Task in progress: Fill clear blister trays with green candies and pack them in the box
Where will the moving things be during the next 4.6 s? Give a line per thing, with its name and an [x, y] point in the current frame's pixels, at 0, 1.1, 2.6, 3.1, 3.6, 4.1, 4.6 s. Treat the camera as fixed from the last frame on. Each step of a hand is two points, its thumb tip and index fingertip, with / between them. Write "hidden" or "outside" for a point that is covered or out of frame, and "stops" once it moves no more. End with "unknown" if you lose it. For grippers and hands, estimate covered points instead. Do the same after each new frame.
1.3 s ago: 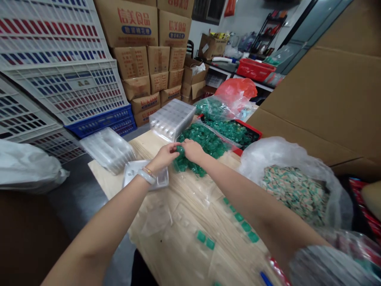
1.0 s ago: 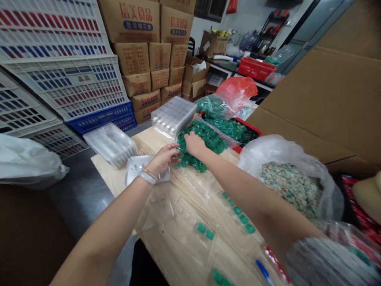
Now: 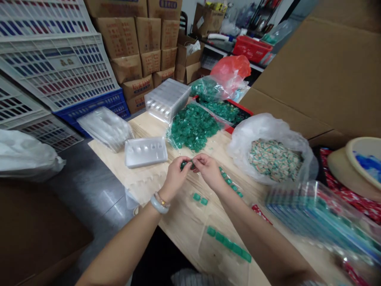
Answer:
handful of green candies: [188, 164] [184, 163] [200, 147] [184, 140] [192, 145] [189, 152] [189, 179]
left hand: [191, 163]/[192, 161] [186, 162]/[187, 161] [201, 148]/[205, 148] [189, 137]/[190, 136] [196, 142]/[195, 142] [194, 148]/[194, 148] [194, 175]/[189, 186]
right hand: [191, 160]/[192, 163] [201, 151]/[199, 151] [207, 126]/[210, 127] [243, 104]/[242, 101] [238, 112]/[239, 112] [233, 108]/[232, 108] [195, 178]/[191, 173]

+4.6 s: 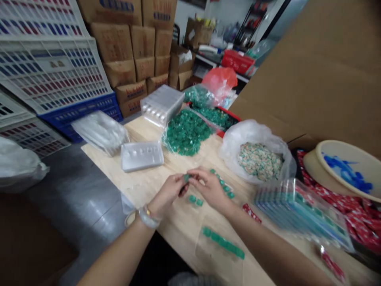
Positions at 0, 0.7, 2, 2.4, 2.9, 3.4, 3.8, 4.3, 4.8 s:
handful of green candies: [186, 180] [178, 200] [188, 202] [184, 218] [188, 221] [193, 223] [196, 225] [169, 203] [178, 201]
left hand: [190, 176]/[186, 188] [180, 202]/[179, 195] [195, 208]/[198, 197] [191, 217]/[194, 214] unknown
right hand: [191, 180]/[187, 175] [187, 200]/[187, 194] [199, 203]/[196, 210] [191, 222]/[180, 215] unknown

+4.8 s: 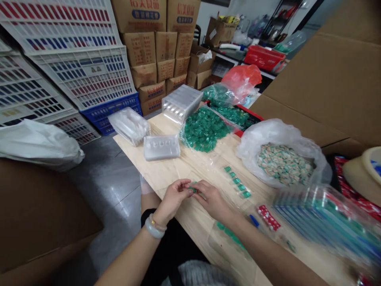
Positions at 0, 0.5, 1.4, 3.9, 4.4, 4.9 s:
clear blister tray with green candies: [194, 188] [194, 188] [194, 188] [206, 191] [212, 197] [212, 197]
handful of green candies: [192, 189] [190, 177] [206, 187] stops
left hand: [194, 190]/[192, 181] [189, 199]/[191, 198] outside [197, 175]/[195, 175] [226, 139]/[216, 134] [272, 248]/[252, 237]
right hand: [194, 194]/[188, 190] [189, 181]/[191, 178] [257, 240]/[250, 238] unknown

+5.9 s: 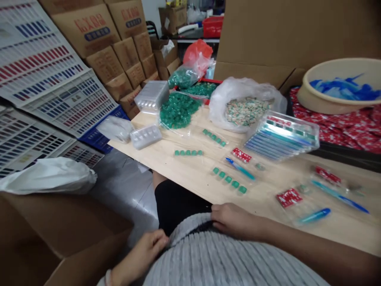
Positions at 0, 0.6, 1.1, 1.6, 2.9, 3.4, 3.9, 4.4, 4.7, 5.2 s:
green square candy: hidden hidden hidden [181, 118] [171, 140] [166, 138] [168, 137] [167, 140] [168, 143] [166, 138]
green square candy: hidden hidden hidden [184, 130] [174, 155] stops
right hand: [216, 227]/[217, 228] [186, 125]/[184, 127] [183, 125]/[180, 124] [182, 118]/[181, 118] [173, 141]/[168, 141] [170, 137]/[167, 139] [170, 139]/[167, 139] [169, 141]/[166, 142] [169, 144]/[169, 145] [169, 140]/[165, 137]

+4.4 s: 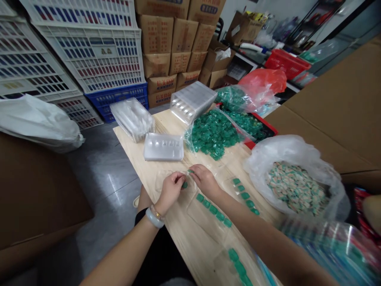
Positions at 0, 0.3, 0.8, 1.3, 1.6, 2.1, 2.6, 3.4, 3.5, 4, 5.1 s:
green square candy: [190, 172] [188, 174] [195, 175] [213, 160] [212, 161] [211, 163] [181, 172] stops
green square candy: [185, 185] [185, 185] [185, 185] [185, 185] [185, 185] [185, 185] [185, 185] [189, 171] stops
left hand: [185, 177]/[187, 178] [185, 177]/[186, 178] [193, 172]/[191, 170] [212, 162]/[214, 160] [213, 164]/[210, 163] [215, 165]/[210, 167] [183, 171]/[182, 173] [177, 175]/[179, 172] [173, 180]/[177, 171] [205, 149]/[206, 150] [222, 141]/[222, 138]
right hand: [191, 173]/[187, 171] [188, 174]/[187, 174] [197, 178]/[193, 171] [216, 158]/[216, 159] [217, 157]/[214, 160] [225, 154]/[220, 155] [270, 127]/[273, 126] [187, 174]/[185, 172] [184, 175]/[184, 173] [209, 152]/[207, 151] [221, 147]/[220, 141]

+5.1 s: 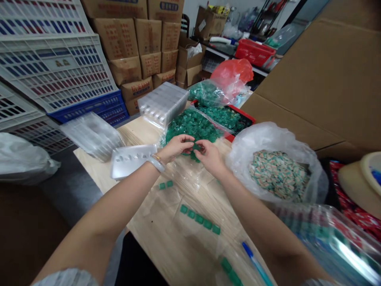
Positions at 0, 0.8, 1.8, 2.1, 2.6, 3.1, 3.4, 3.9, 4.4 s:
green square candy: [170, 184] [170, 184] [161, 189] hidden hidden hidden hidden [160, 194] [160, 194]
handful of green candies: [196, 147] [166, 175] [122, 207] [127, 212] [141, 211] [133, 209] [137, 204] [148, 214] [148, 216]
left hand: [195, 145]/[195, 142] [166, 174]/[166, 172] [126, 207]/[132, 200] [127, 205]/[135, 203] [144, 209]/[148, 204] [143, 208]/[148, 200] [143, 207]/[145, 197] [146, 214]/[151, 201] [142, 227]/[149, 206]
right hand: [196, 151]/[194, 145] [170, 179]/[165, 176] [156, 192]/[154, 191] [148, 196]/[145, 191] [141, 213]/[141, 204] [154, 197]/[151, 192] [154, 195]/[152, 192] [151, 220]/[144, 211] [157, 205]/[158, 212]

